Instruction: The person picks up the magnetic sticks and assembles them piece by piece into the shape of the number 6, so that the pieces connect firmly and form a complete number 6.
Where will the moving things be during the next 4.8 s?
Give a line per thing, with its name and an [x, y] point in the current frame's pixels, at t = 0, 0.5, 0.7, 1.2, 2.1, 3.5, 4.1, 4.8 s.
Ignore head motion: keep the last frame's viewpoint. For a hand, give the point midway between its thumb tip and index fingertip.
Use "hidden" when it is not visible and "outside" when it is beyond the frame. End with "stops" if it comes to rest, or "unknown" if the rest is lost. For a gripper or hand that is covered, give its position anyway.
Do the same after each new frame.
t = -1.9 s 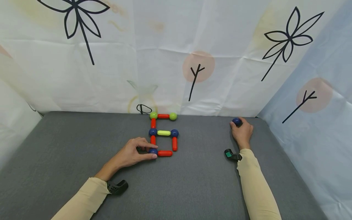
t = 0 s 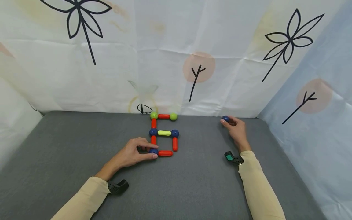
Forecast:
blue magnetic ball: [225, 120] [199, 123] [188, 133] [179, 148] [177, 154] [177, 152] stops
right hand: [223, 119] [197, 123] [187, 133] [178, 150] [175, 155] [174, 153] stops

